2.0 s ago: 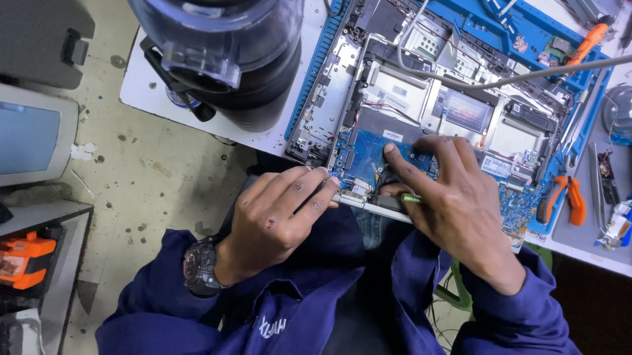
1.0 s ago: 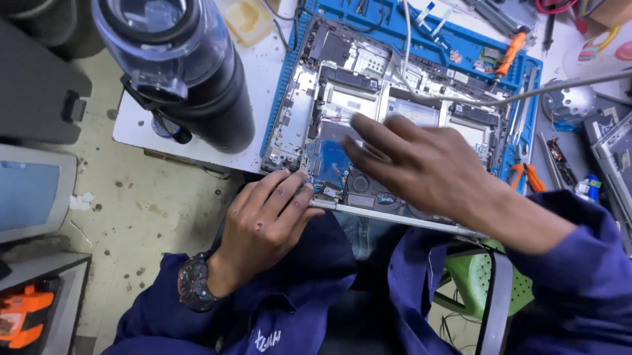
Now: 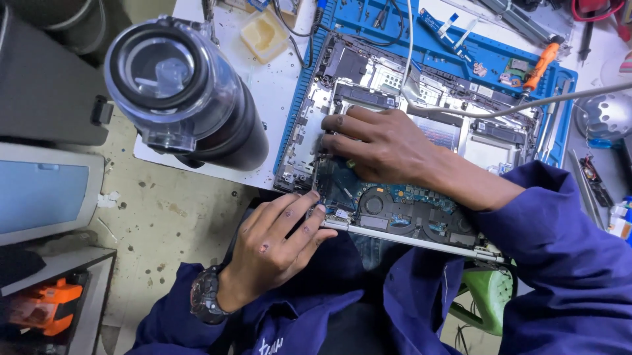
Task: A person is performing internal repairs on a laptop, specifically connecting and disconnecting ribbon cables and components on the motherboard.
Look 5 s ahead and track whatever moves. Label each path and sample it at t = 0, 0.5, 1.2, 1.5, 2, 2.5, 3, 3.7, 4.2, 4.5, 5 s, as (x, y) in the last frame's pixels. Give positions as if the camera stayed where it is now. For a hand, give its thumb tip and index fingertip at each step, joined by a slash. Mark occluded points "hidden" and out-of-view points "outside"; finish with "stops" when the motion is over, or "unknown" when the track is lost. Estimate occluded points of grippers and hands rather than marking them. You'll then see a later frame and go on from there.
green precision screwdriver: hidden hidden hidden hidden (374, 220) (372, 202) (370, 184) (352, 164) (377, 206) (393, 233) (397, 238)
left hand: (336, 229)/(322, 210) (339, 229)/(326, 202) (292, 209)/(317, 173) (301, 197)/(320, 174) (299, 211)/(319, 169) (287, 198)/(318, 168) (310, 185)/(317, 174) (318, 193)/(320, 180) (301, 214)/(325, 184) (329, 204)/(329, 196) (325, 193)/(326, 180)
right hand: (356, 150)/(323, 141) (358, 152)/(336, 149) (388, 209)/(351, 187) (389, 212)/(352, 184) (371, 211)/(342, 179) (374, 208)/(345, 173) (379, 176)/(336, 149) (365, 156)/(330, 150) (376, 210)/(366, 176) (372, 240)/(352, 182) (381, 251)/(355, 176)

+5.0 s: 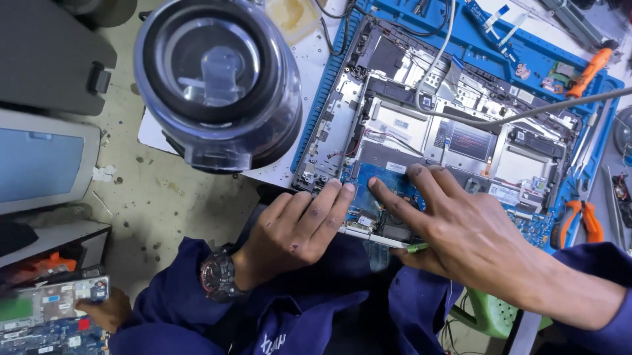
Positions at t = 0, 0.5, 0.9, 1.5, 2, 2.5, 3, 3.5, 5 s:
green precision screwdriver: (416, 248) (415, 248) (419, 248) (426, 224) (425, 226) (445, 218) (394, 176) (348, 169) (358, 162)
left hand: (347, 197)/(350, 184) (339, 190)/(344, 173) (329, 206)/(335, 189) (333, 212)/(334, 203) (355, 243)/(333, 192) (354, 238)/(339, 207) (348, 237)/(327, 192) (344, 237)/(326, 190) (334, 211)/(336, 194)
right hand: (396, 258)/(376, 178) (398, 261)/(373, 180) (393, 264)/(373, 181) (404, 235)/(371, 170) (404, 235)/(374, 172) (420, 226)/(411, 184) (390, 183)/(385, 177) (344, 148)/(350, 156) (352, 141)/(353, 161)

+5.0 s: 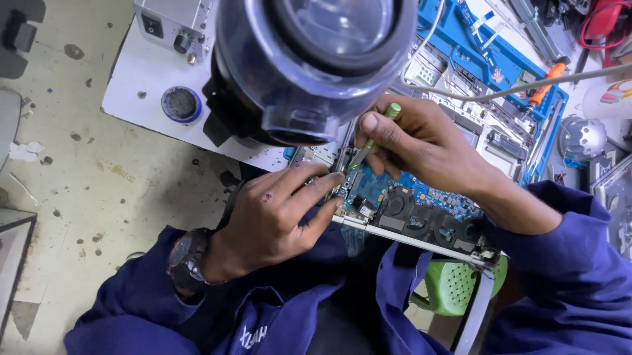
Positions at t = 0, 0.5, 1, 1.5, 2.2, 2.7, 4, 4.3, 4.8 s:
green precision screwdriver: (369, 144) (420, 168) (444, 177) (459, 173) (464, 175) (468, 178) (449, 162) (383, 304) hidden
left hand: (337, 195)/(340, 177) (338, 188)/(344, 178) (338, 201)/(347, 173) (336, 192)/(349, 174) (332, 181)/(343, 174) (335, 181)/(344, 178) (333, 188)/(342, 172) (326, 185)/(338, 177) (300, 181)/(319, 170)
right hand: (368, 122)/(362, 144) (423, 174)/(400, 164) (431, 213)/(432, 189) (430, 195)/(445, 183) (432, 199)/(453, 190) (433, 199)/(455, 190) (426, 196)/(434, 177) (421, 301)/(399, 279) (263, 225)/(256, 201)

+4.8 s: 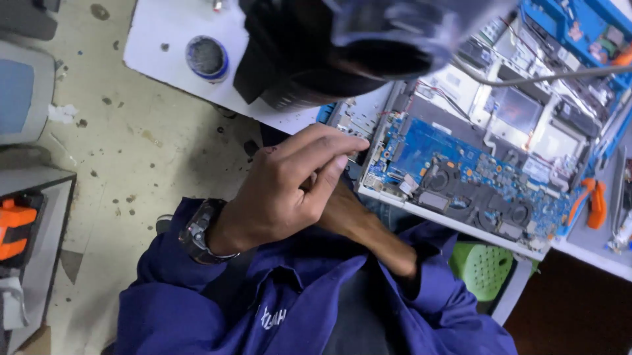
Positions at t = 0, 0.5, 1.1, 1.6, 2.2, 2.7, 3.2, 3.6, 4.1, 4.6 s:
green precision screwdriver: hidden hidden (412, 239) (407, 212) (393, 199) (393, 192) (397, 192) (399, 190) (405, 201) (431, 176)
left hand: (343, 158)/(365, 146) (351, 162)/(367, 143) (369, 155)/(388, 134) (378, 156)/(395, 136) (379, 155)/(395, 137) (393, 152)/(397, 142) (390, 147)/(393, 144) (381, 156)/(393, 156) (394, 165)/(394, 159) (381, 167)/(388, 161)
right hand: (293, 200)/(287, 175) (306, 216)/(279, 215) (395, 229)/(407, 222) (393, 214)/(404, 202) (380, 209)/(382, 194) (380, 203)/(383, 193) (385, 206)/(389, 191) (388, 205)/(389, 189) (398, 219)/(397, 203) (418, 207)/(407, 183)

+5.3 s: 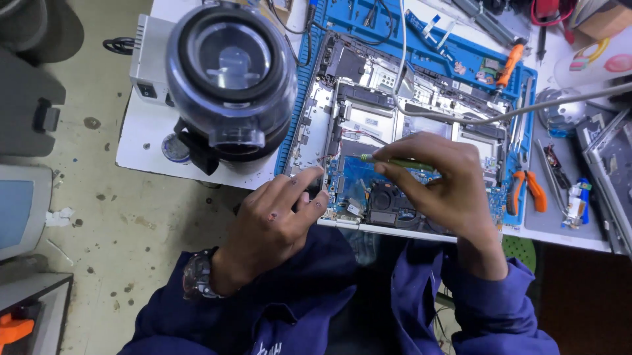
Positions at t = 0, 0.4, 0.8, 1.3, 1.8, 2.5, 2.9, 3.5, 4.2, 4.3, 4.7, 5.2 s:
green precision screwdriver: (393, 162) (375, 159) (372, 159) (381, 182) (360, 175) (362, 187) stops
left hand: (299, 195)/(320, 193) (309, 200)/(321, 194) (313, 199)/(318, 198) (318, 205)/(320, 203) (335, 230)/(327, 192) (330, 214)/(320, 198) (336, 217)/(321, 196) (334, 219)/(324, 193) (330, 150)/(337, 143) (330, 148)/(335, 142) (322, 165)/(346, 151) (346, 160)/(348, 140)
right hand: (374, 166)/(374, 160) (363, 164)/(357, 156) (363, 166)/(357, 156) (392, 215)/(367, 186) (343, 239)/(343, 184) (347, 230)/(352, 197) (346, 230)/(350, 194) (342, 232)/(350, 191) stops

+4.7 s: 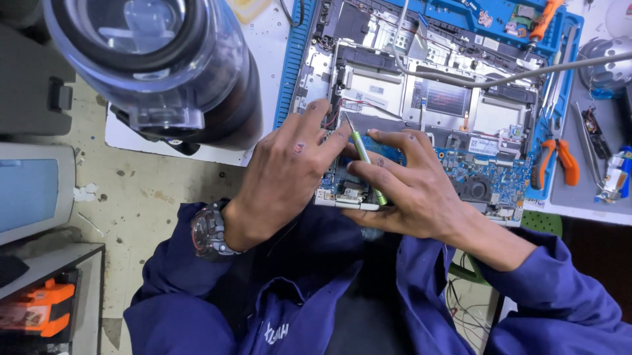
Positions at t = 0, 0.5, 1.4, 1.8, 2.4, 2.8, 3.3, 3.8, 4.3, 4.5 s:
left hand: (320, 137)/(346, 121) (346, 131)/(347, 109) (342, 207)/(324, 160) (345, 205)/(327, 161) (341, 195)/(332, 152) (338, 210)/(331, 156) (334, 203)/(329, 151) stops
right hand: (344, 211)/(353, 167) (343, 213)/(353, 168) (335, 210)/(355, 166) (335, 211)/(355, 166) (337, 207)/(354, 162) (333, 214)/(345, 162) (331, 210)/(351, 164) (330, 208)/(352, 165) (331, 214)/(349, 163) (328, 213)/(353, 164)

